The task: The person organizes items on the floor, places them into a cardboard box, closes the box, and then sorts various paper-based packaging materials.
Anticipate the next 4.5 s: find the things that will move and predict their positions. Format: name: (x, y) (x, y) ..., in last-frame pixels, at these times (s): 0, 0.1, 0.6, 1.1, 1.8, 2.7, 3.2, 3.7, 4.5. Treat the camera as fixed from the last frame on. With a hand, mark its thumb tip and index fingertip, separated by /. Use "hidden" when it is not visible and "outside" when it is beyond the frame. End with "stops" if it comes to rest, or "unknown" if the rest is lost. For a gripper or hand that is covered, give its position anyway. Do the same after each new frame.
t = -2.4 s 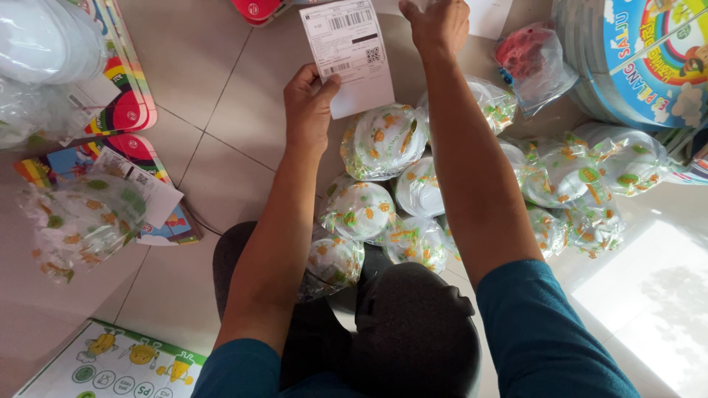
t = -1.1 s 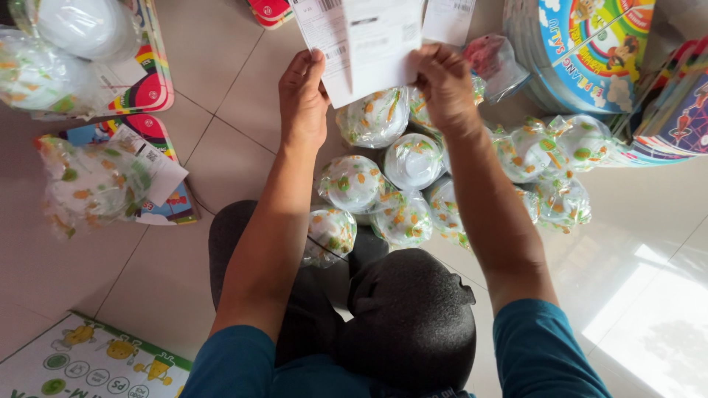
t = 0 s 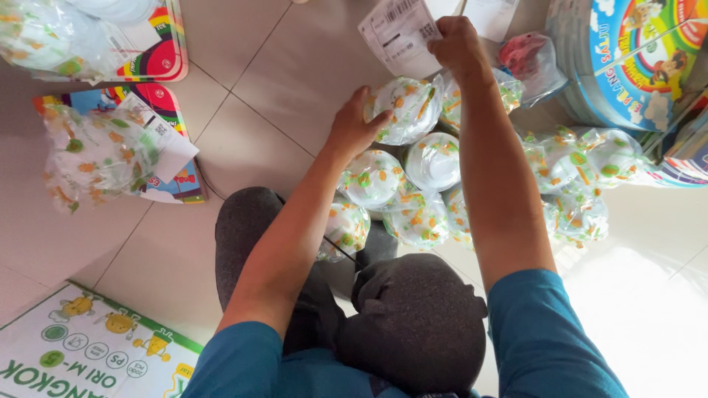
printed plastic bag of white bowls: (344, 228) (344, 228) (344, 228) (349, 222) (332, 184) (329, 206) stops
left hand: (389, 115)/(365, 87) (392, 116)/(370, 93) (373, 133)/(355, 116) (336, 224)/(335, 190) (299, 166)/(296, 163) (295, 3)/outside outside outside outside
right hand: (430, 44)/(427, 35) (436, 48)/(434, 36) (409, 76)/(419, 53) (368, 199)/(355, 163) (381, 173)/(379, 136) outside outside outside outside

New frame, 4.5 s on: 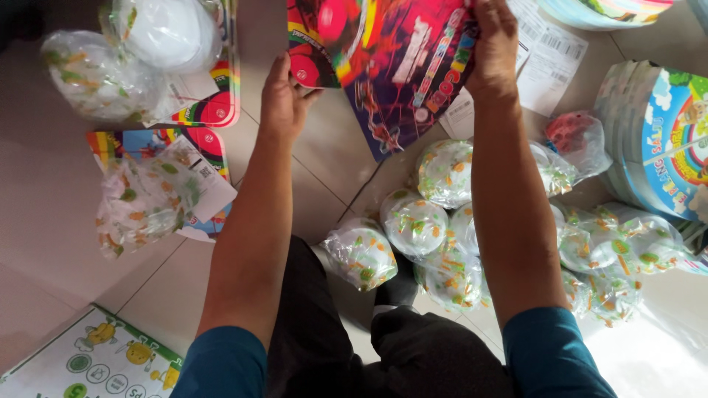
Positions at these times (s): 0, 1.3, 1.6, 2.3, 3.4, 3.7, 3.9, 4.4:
red Spider-Man fan-shaped cardboard: (404, 66) (409, 30) (409, 30) (409, 30) hidden hidden (333, 95) (307, 120)
left hand: (281, 57)/(298, 50) (347, 1)/(356, 8) (367, 98)/(343, 84) (404, 206)/(382, 180) (398, 185)/(386, 174) (354, 160)/(346, 142) (288, 150)/(310, 142) (285, 173)/(295, 165)
right hand: outside (432, 29)/(423, 35) (413, 125)/(432, 127) (478, 113)/(502, 100) unknown

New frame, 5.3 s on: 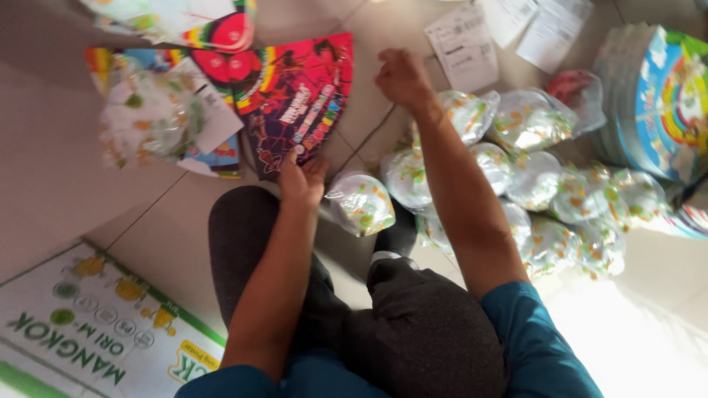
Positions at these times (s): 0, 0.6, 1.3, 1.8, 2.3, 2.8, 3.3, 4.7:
white shipping label: hidden hidden (300, 85) (253, 141) (235, 148) (224, 137) (226, 133) (232, 130)
white shipping label: (465, 48) (457, 51) (365, 130) (313, 217) (367, 123) (350, 90) (338, 89) (319, 97)
red Spider-Man fan-shaped cardboard: (290, 102) (283, 171) stops
left hand: (296, 149)/(304, 149) (334, 121)/(333, 120) (341, 129)/(355, 117) (283, 178)/(305, 167) (228, 185)/(239, 166) (216, 171)/(228, 150) (219, 164)/(229, 147) (221, 160)/(231, 141)
right hand: (391, 61)/(388, 50) (461, 79)/(483, 66) (394, 136)/(397, 116) (385, 181)/(374, 171) (430, 105)/(422, 105) (413, 82)/(405, 77) (404, 79)/(395, 72) (390, 78)/(381, 73)

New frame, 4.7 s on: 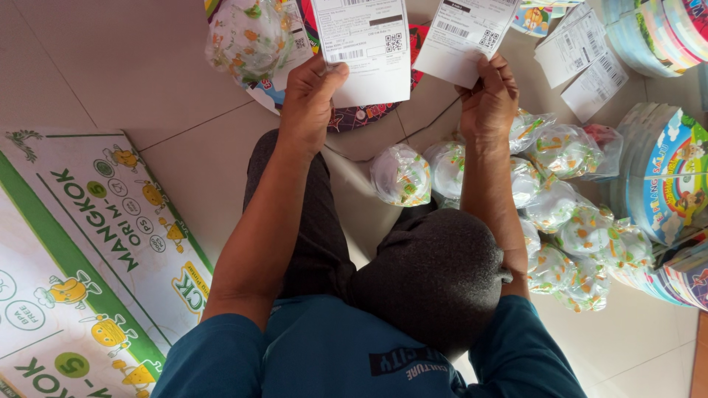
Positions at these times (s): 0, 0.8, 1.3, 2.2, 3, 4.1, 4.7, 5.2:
white shipping label: (364, 44) (321, 31) (352, 51) (391, 108) (408, 85) outside outside outside
white shipping label: (465, 31) (389, 83) (395, 41) stops
left hand: (343, 68)/(356, 55) (304, 48)/(311, 30) (337, 70)/(344, 60) (379, 116)/(384, 116) (399, 109)/(397, 107) outside outside outside
right hand: (487, 59)/(482, 52) (411, 94)/(411, 106) (414, 83)/(415, 83) (400, 207)/(420, 163) (470, 135)/(473, 127) outside/(497, 6) outside/(507, 4) outside

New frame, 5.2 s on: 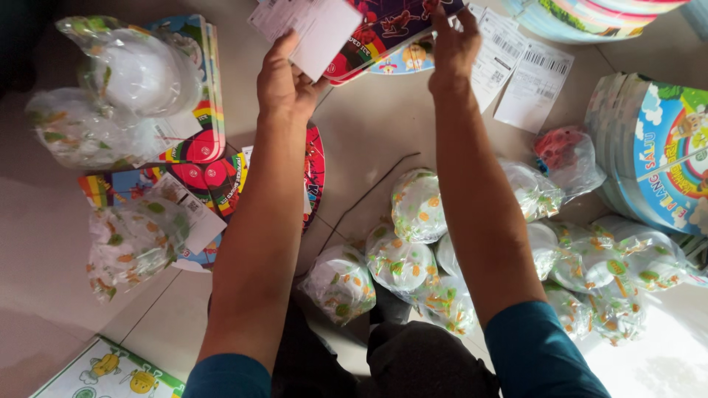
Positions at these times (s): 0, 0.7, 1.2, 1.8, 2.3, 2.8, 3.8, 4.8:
white shipping label: (310, 24) (262, 114) (287, 180) (251, 202) (257, 160) (256, 159) (342, 36) (400, 64)
red Spider-Man fan-shaped cardboard: (376, 24) (317, 85) (317, 144) hidden hidden (365, 143) stops
blue Pororo fan-shaped cardboard: (407, 59) (391, 27) (375, 56) (336, 184) (307, 168) (312, 160) stops
stack of colorful fan-shaped cardboards: (366, 83) (366, 83) (366, 83) (366, 83) (366, 83) (377, 40) (388, 43) (456, 84)
left hand: (289, 35)/(299, 33) (253, 144)/(255, 141) (277, 198)/(282, 192) (251, 235)/(252, 219) (261, 180)/(263, 170) (257, 179)/(264, 170) (324, 34)/(324, 31) (371, 61)/(372, 51)
right hand: (439, 11)/(451, 2) (423, 27)/(438, 23) (410, 37)/(415, 39) (379, 81)/(385, 61) (348, 162)/(357, 138) (423, 51)/(430, 58) (430, 19)/(423, 23) (501, 84)/(491, 74)

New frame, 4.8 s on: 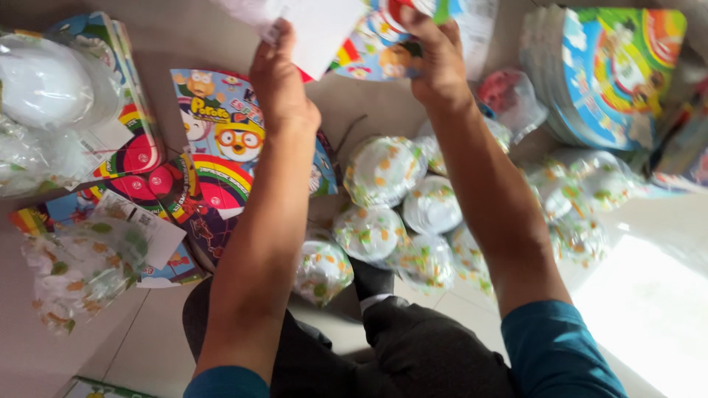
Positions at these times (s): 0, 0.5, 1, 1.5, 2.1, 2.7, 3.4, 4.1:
white shipping label: (315, 24) (585, 137) (502, 213) (211, 204) (212, 205) (187, 199) (182, 226) (181, 123)
blue Pororo fan-shaped cardboard: (238, 138) (238, 138) (238, 138) (251, 129) (250, 125) (221, 74) (222, 84) (222, 84)
stack of colorful fan-shaped cardboards: (376, 35) (616, 96) (604, 106) stops
left hand: (283, 26)/(285, 17) (524, 119)/(526, 109) (456, 204)/(457, 199) (215, 196)/(202, 186) (211, 200)/(213, 191) (189, 202)/(157, 194) (196, 224)/(195, 211) (232, 216)/(226, 201)
right hand: (414, 21)/(404, 15) (630, 135)/(617, 127) (544, 204)/(522, 192) (304, 146)/(323, 124) (302, 122)/(304, 115) (254, 54)/(257, 48) (269, 127)/(268, 111) (239, 103)/(241, 99)

